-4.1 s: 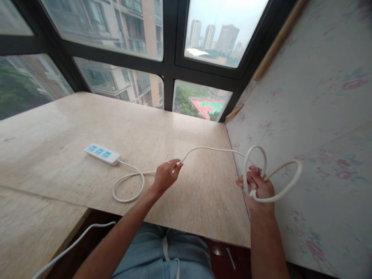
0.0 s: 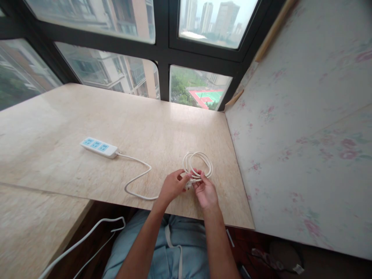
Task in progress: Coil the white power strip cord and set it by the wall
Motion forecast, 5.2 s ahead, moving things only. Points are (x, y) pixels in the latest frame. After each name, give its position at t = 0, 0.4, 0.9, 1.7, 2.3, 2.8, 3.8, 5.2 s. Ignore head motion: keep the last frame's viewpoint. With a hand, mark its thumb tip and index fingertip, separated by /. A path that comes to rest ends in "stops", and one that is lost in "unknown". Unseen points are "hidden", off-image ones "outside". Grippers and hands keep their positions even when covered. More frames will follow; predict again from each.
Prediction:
white power strip with cord: (196, 168) (199, 168) (197, 162) (183, 163) (180, 168) (178, 168) stops
left hand: (192, 174)/(191, 175) (192, 169)/(191, 178) (190, 170)/(186, 162) (171, 159)/(177, 162) (172, 164)/(176, 168) (170, 168)/(175, 167) (171, 178)/(172, 167) (166, 169)/(171, 170)
right hand: (200, 172)/(198, 171) (204, 170)/(202, 170) (201, 167)/(195, 161) (191, 173)/(189, 174) (198, 179)/(202, 174) (188, 169)/(185, 163) (182, 173)/(180, 171) (200, 161)/(202, 159)

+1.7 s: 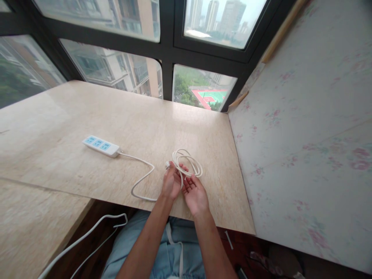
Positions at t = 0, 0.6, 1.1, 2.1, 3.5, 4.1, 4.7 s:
white power strip with cord: (185, 164) (182, 169) (180, 169) (176, 170) stops
left hand: (173, 160)/(178, 164) (173, 166)/(177, 170) (172, 169)/(177, 168) (172, 179)/(173, 168) (167, 170)/(172, 172) (173, 170)/(175, 167) (174, 171)/(171, 166)
right hand: (192, 175)/(191, 176) (199, 182)/(203, 176) (190, 171)/(187, 165) (184, 175)/(182, 173) (202, 163)/(204, 161) (198, 170)/(194, 170) (189, 178)/(184, 177)

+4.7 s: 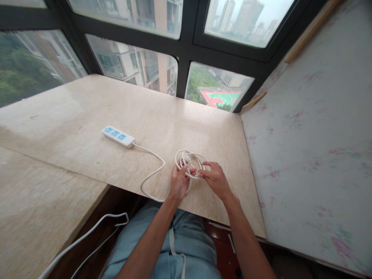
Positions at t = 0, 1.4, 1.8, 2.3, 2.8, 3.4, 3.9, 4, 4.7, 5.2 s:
white power strip with cord: (188, 165) (191, 168) (192, 164) (193, 160) (192, 162) (192, 165) (194, 155) (196, 153) (201, 146) (201, 149)
left hand: (187, 165)/(184, 160) (180, 166)/(185, 161) (180, 165)/(181, 161) (183, 166)/(178, 163) (186, 166)/(187, 163) (178, 160)/(187, 161) (190, 146)/(186, 139) (191, 143)/(186, 136) (191, 140)/(186, 136) (191, 137)/(196, 139)
right hand: (200, 174)/(196, 172) (193, 166)/(194, 163) (199, 157)/(201, 156) (212, 153)/(212, 150) (206, 153)/(206, 150) (206, 163)/(205, 154) (211, 161)/(212, 149) (212, 161)/(214, 149) (223, 144)/(215, 140) (209, 139)/(206, 140)

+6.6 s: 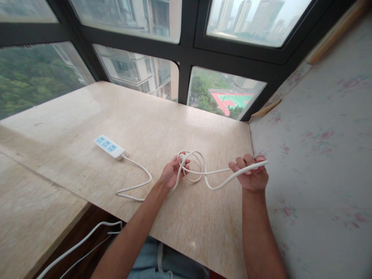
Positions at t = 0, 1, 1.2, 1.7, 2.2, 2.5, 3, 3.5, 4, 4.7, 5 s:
white power strip with cord: (195, 168) (193, 169) (193, 169) (192, 182) (194, 188) (209, 166) (232, 161) (273, 158) (333, 177) (274, 157) (236, 160)
left hand: (180, 157)/(185, 154) (191, 162)/(192, 161) (188, 154)/(194, 162) (208, 161)/(205, 170) (208, 155)/(207, 152) (186, 171)/(188, 151) (172, 160)/(170, 144) (174, 152)/(168, 141) (167, 152)/(167, 150) (184, 156)/(184, 142) (207, 151)/(208, 140)
right hand: (256, 167)/(260, 163) (200, 157)/(199, 153) (201, 161)/(201, 150) (200, 184)/(196, 158) (197, 178)/(195, 180) (218, 156)/(222, 163) (243, 154)/(249, 161) (280, 159)/(281, 168) (338, 170)/(332, 179) (266, 154)/(268, 164) (249, 155)/(254, 163)

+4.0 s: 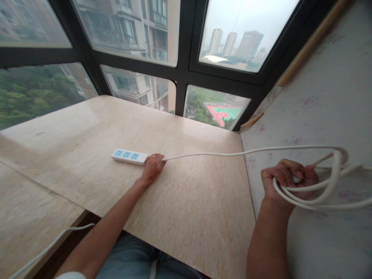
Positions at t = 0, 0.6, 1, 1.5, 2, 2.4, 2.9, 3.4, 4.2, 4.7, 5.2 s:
white power strip with cord: (302, 174) (256, 159) (227, 165) (240, 153) (213, 159) (219, 164) (216, 165) (207, 172) (212, 177) (207, 190) (206, 188)
left hand: (165, 160)/(165, 158) (181, 163)/(181, 149) (202, 158)/(203, 148) (204, 156)/(204, 155) (204, 150)/(206, 160) (213, 173)/(213, 166) (210, 158)/(207, 162) (206, 160)/(203, 164) (196, 175)/(209, 166) (204, 175)/(213, 174) (206, 172)/(213, 169)
right hand: (305, 168)/(302, 176) (249, 157)/(252, 166) (235, 158)/(240, 165) (246, 151)/(246, 160) (214, 165)/(215, 168) (216, 170)/(215, 171) (209, 169)/(206, 168) (219, 177)/(218, 172) (234, 182)/(231, 184) (232, 186)/(212, 183) (216, 177)/(223, 190)

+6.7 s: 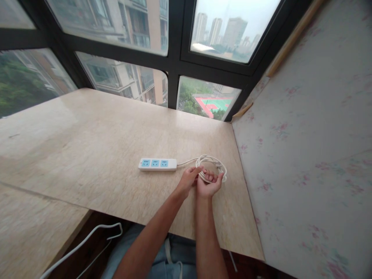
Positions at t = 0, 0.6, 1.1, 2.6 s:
white power strip with cord: (208, 168) (201, 171) (198, 176) (214, 161)
left hand: (204, 167)/(205, 172) (193, 160)/(194, 162) (193, 158)/(196, 163) (193, 169)/(190, 160)
right hand: (223, 172)/(214, 183) (221, 181)/(214, 176) (216, 168)/(203, 172) (225, 160)/(226, 159)

